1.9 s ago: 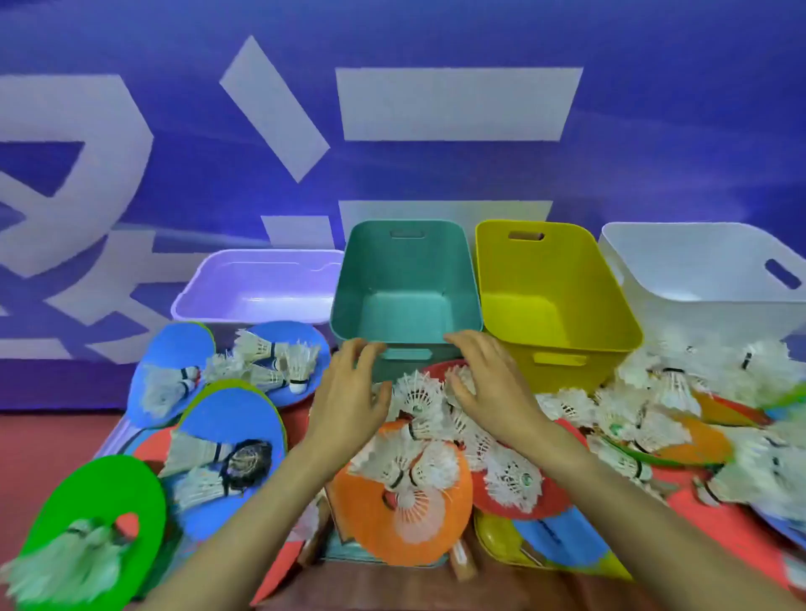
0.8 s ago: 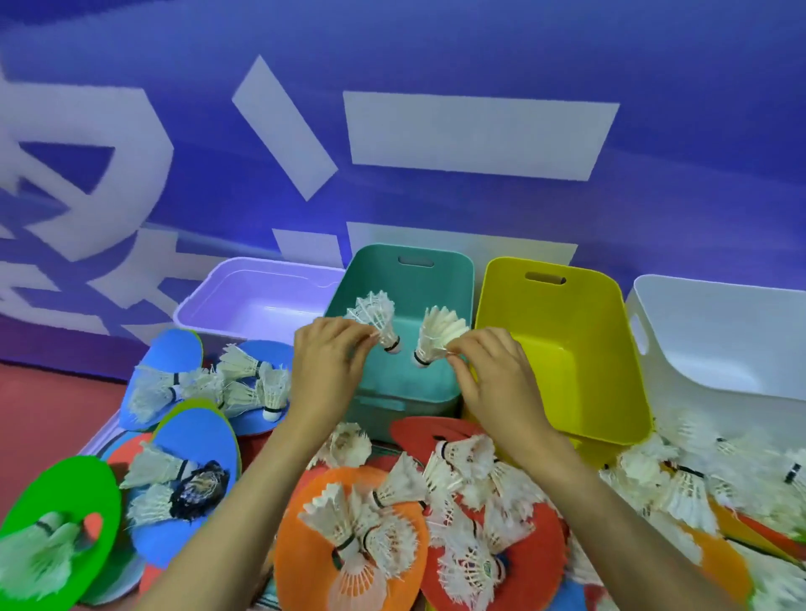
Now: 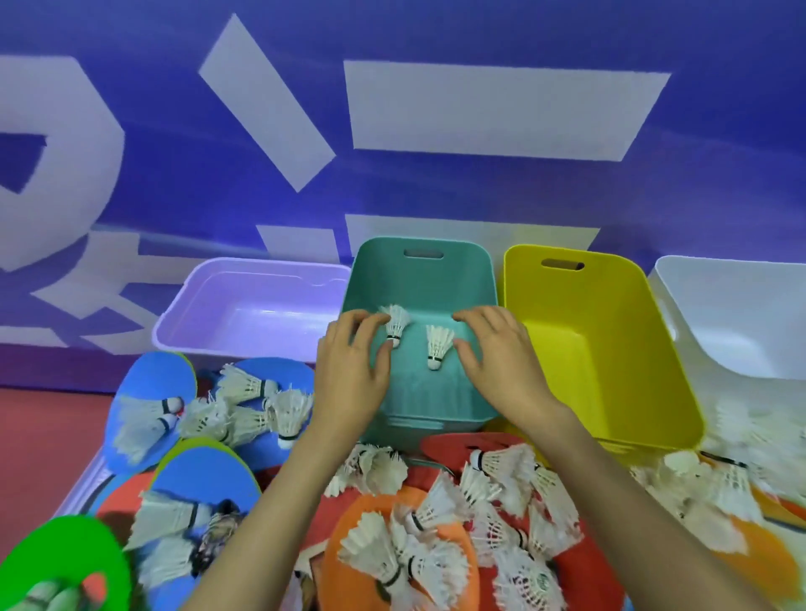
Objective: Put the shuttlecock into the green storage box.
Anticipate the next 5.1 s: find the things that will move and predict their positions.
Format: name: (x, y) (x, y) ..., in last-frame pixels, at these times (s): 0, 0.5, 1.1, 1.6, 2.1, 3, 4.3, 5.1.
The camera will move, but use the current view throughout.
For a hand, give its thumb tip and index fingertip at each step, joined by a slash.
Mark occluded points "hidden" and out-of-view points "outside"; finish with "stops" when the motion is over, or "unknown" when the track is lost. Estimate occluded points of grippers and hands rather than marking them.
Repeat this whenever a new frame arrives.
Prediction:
pair of white feather shuttlecocks: (379, 469) (379, 467) (371, 449) (398, 342) (398, 334) (425, 386) stops
white feather shuttlecock: (438, 504) (435, 500) (439, 419) (463, 323) (451, 326) (422, 332) stops
white feather shuttlecock: (343, 475) (343, 475) (343, 475) (343, 475) (343, 475) (343, 475) (345, 464) (405, 339)
white feather shuttlecock: (405, 532) (405, 532) (405, 532) (405, 532) (405, 532) (405, 532) (405, 509) (476, 348)
left hand: (384, 340)/(380, 320) (361, 478)/(358, 470) (343, 433)/(345, 430) (358, 315)/(366, 320) (371, 309)/(378, 309) (399, 367)/(395, 350) (321, 453)/(328, 445) (375, 339)/(385, 316)
right hand: (458, 337)/(455, 315) (439, 502)/(448, 480) (464, 459)/(460, 448) (482, 337)/(485, 329) (467, 323)/(463, 319) (452, 314)/(439, 282) (413, 508)/(395, 474) (489, 366)/(489, 333)

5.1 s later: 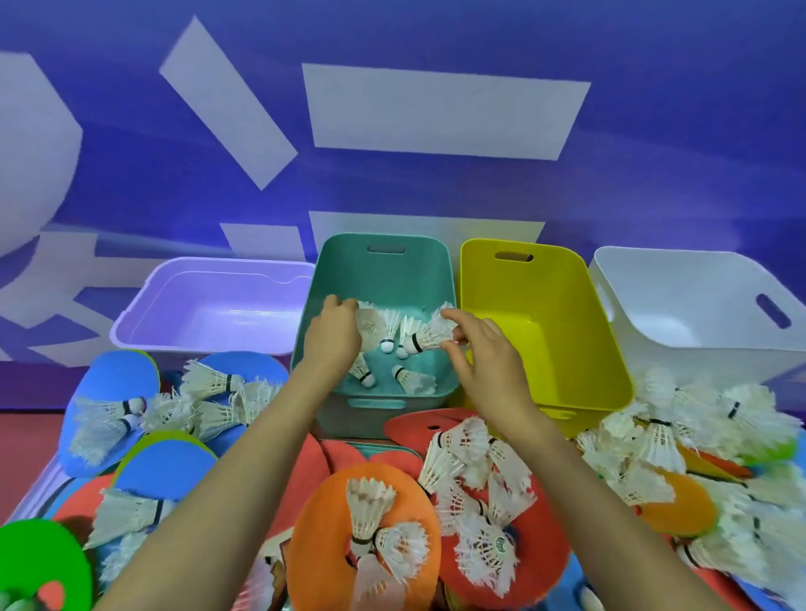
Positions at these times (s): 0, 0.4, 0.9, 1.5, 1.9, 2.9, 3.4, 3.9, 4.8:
white feather shuttlecock: (369, 325) (357, 341) hidden hidden hidden hidden hidden hidden hidden
white feather shuttlecock: (435, 330) (406, 304) (418, 357) stops
white feather shuttlecock: (463, 438) (463, 438) (463, 438) (463, 434) (478, 425) (366, 334) (349, 329) stops
white feather shuttlecock: (509, 465) (509, 465) (509, 465) (509, 465) (492, 459) (433, 321) (373, 327) stops
white feather shuttlecock: (440, 465) (440, 465) (440, 465) (440, 465) (440, 465) (440, 465) (440, 465) (440, 465) (453, 455)
white feather shuttlecock: (508, 500) (508, 500) (508, 500) (508, 500) (508, 500) (508, 500) (508, 500) (508, 500) (513, 470)
left hand: (340, 326)/(349, 305) (354, 339)/(354, 323) (384, 345)/(383, 318) (431, 491)/(453, 450) (484, 452)/(480, 449) (348, 341)/(353, 324) (349, 348)/(354, 327) (438, 396)/(443, 387) (450, 453)/(448, 446)
right hand: (444, 342)/(443, 312) (420, 297)/(408, 275) (435, 322)/(440, 287) (521, 478)/(528, 445) (525, 462)/(513, 435) (429, 323)/(426, 306) (390, 314)/(383, 277) (478, 359)/(473, 340) (528, 479)/(521, 471)

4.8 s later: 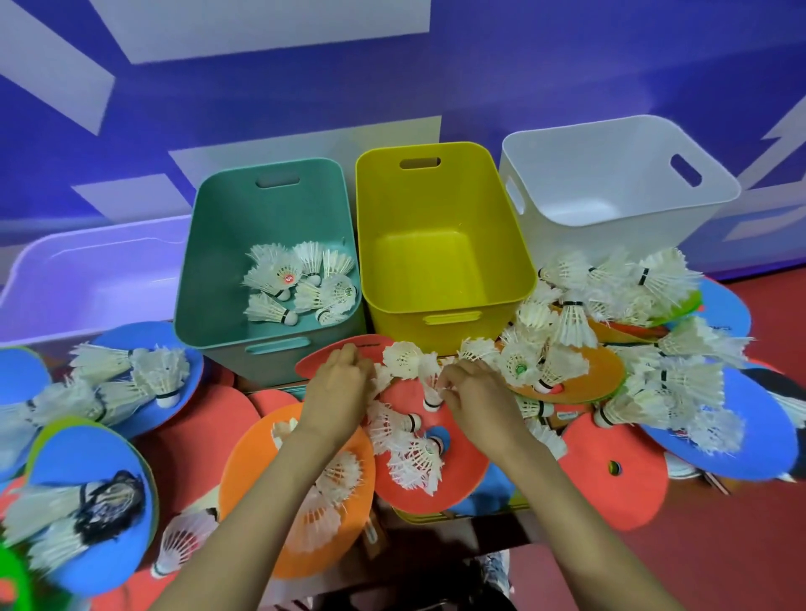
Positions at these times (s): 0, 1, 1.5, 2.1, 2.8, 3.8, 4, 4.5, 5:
white feather shuttlecock: (378, 378) (243, 263) (290, 305) (308, 295) (308, 295) (308, 295) (308, 295) hidden hidden
white feather shuttlecock: (433, 379) (326, 224) (285, 252) hidden hidden hidden hidden hidden hidden
white feather shuttlecock: (390, 425) (390, 425) (390, 425) (390, 425) (401, 422) (375, 387) (366, 367) (279, 300) (278, 320)
white feather shuttlecock: (403, 359) (403, 359) (403, 359) (403, 359) (403, 359) (424, 357) (425, 354) (367, 274) (307, 249)
left hand: (367, 378)/(367, 371) (225, 283)/(223, 286) (256, 305)/(268, 280) (255, 292)/(258, 271) (392, 394)/(403, 368) (359, 365)/(361, 366) (338, 356)/(345, 350) (240, 290)/(241, 278) (222, 296)/(244, 286)
right hand: (444, 385)/(439, 379) (335, 248)/(333, 248) (287, 245)/(287, 251) (299, 254)/(292, 231) (442, 370)/(435, 348) (442, 373)/(436, 373) (445, 372)/(437, 370) (392, 295)/(380, 290) (317, 256)/(314, 254)

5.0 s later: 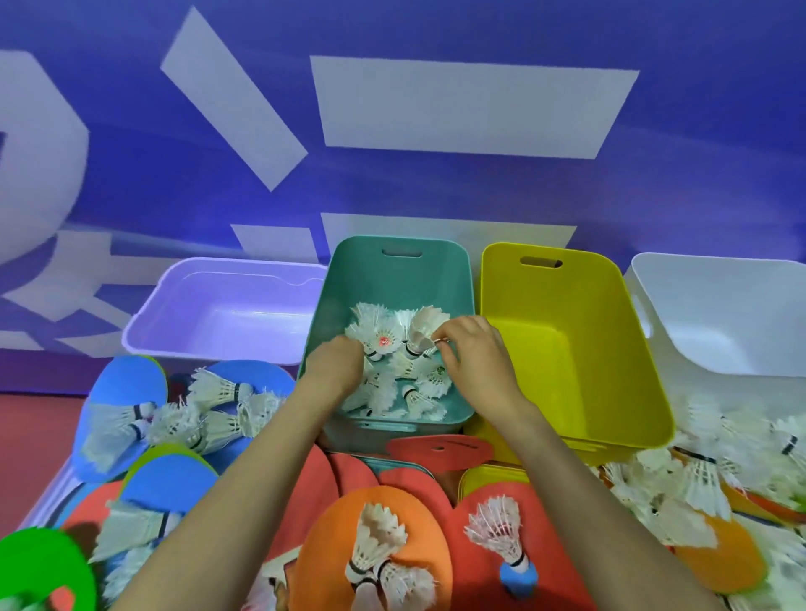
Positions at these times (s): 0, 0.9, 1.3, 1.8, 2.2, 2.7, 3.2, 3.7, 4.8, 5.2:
white feather shuttlecock: (426, 329) (404, 371) stops
white feather shuttlecock: (375, 538) (375, 538) (384, 534) (369, 514) (357, 436) (360, 332) (370, 355) hidden hidden hidden
white feather shuttlecock: (407, 586) (407, 586) (407, 586) (407, 569) (428, 490) (430, 342) (420, 302) (407, 297) stops
white plastic shuttlecock: outside outside outside outside outside outside hidden hidden outside (372, 571)
white feather shuttlecock: (497, 529) (497, 529) (497, 529) (497, 529) (497, 529) (497, 529) (497, 529) (497, 529) (483, 531) (474, 510)
left hand: (339, 357)/(356, 349) (397, 398)/(403, 375) (393, 545)/(392, 520) (360, 542)/(363, 529) (346, 487)/(348, 486) (356, 345)/(360, 344) (344, 345)/(351, 348) (360, 331)/(364, 308) outside/(409, 571) (363, 558)/(372, 556)
right hand: (442, 343)/(439, 340) (461, 385)/(462, 349) (423, 557)/(421, 526) (414, 547)/(413, 538) (460, 481)/(455, 475) (449, 332)/(453, 336) (431, 282)/(436, 285) (412, 295)/(410, 281) (486, 542)/(485, 516) (496, 535)/(488, 530)

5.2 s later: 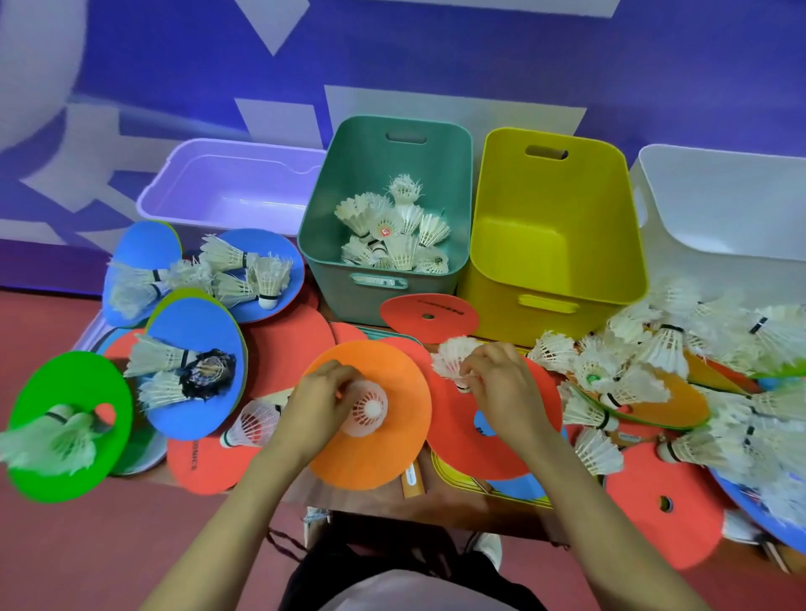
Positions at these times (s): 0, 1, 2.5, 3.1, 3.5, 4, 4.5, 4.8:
white plastic shuttlecock: (363, 407) (373, 199) (377, 179) stops
white feather shuttlecock: (455, 360) (428, 179) (429, 192) (429, 192) (429, 192) (429, 192) hidden hidden
white feather shuttlecock: (225, 254) (225, 254) (225, 254) (225, 252) (222, 242) (210, 157) (345, 171) (366, 163)
white feather shuttlecock: (270, 278) (270, 278) (270, 278) (273, 281) (264, 267) (292, 167) (415, 162) (411, 181)
left hand: (355, 388)/(362, 386) (335, 195)/(349, 176) (202, 248)/(208, 232) (220, 251)/(226, 245) (210, 241)/(223, 236) (196, 174)/(204, 164) (335, 167)/(342, 158) (357, 157)/(366, 150)
right hand: (472, 380)/(465, 375) (436, 181)/(433, 184) (257, 237)/(254, 214) (265, 277)/(276, 266) (257, 266)/(265, 264) (283, 174)/(298, 177) (416, 162)/(423, 161) (425, 176)/(423, 173)

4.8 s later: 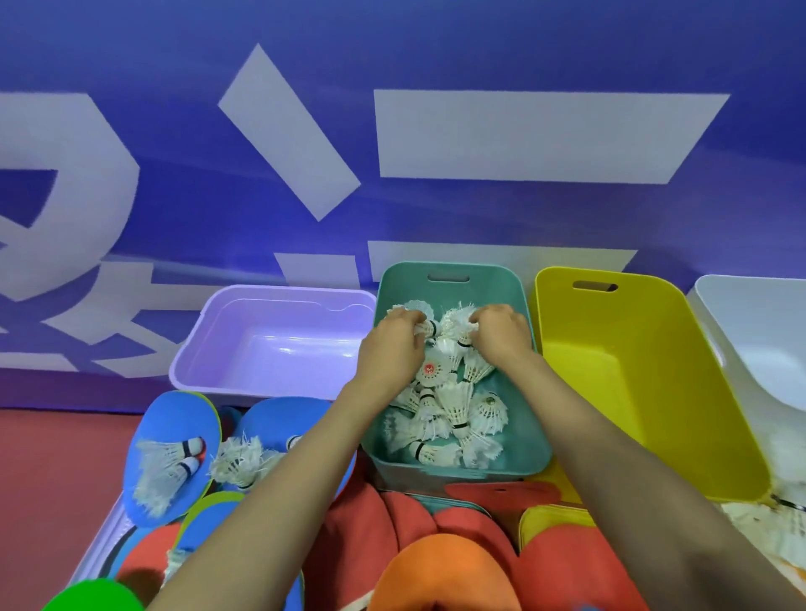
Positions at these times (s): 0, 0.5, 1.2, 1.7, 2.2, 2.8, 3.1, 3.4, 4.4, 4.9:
white feather shuttlecock: (422, 328) (441, 332) hidden hidden hidden hidden hidden hidden hidden hidden
white feather shuttlecock: (460, 325) (477, 351) hidden hidden hidden hidden hidden hidden hidden hidden
white feather shuttlecock: (237, 461) (237, 461) (237, 461) (236, 458) (237, 454) (335, 342) (419, 294) (431, 281) (422, 316) (422, 316)
white feather shuttlecock: (326, 443) (326, 443) (326, 443) (322, 443) (310, 413) (435, 337) (471, 320) (469, 326) (481, 338) (481, 338)
left hand: (415, 325)/(420, 312) (435, 352)/(445, 332) (239, 432)/(242, 410) (247, 446)/(246, 436) (214, 470)/(233, 465) (314, 341)/(316, 344) (407, 297)/(410, 297) (415, 288)/(423, 292) (255, 399)/(261, 377) (175, 468)/(172, 456)
right hand: (478, 326)/(474, 319) (474, 351)/(470, 335) (297, 426)/(296, 392) (294, 461)/(297, 439) (286, 434)/(286, 416) (433, 357)/(428, 338) (482, 319)/(477, 306) (490, 322)/(479, 307) (337, 393)/(333, 355) (276, 450)/(265, 428)

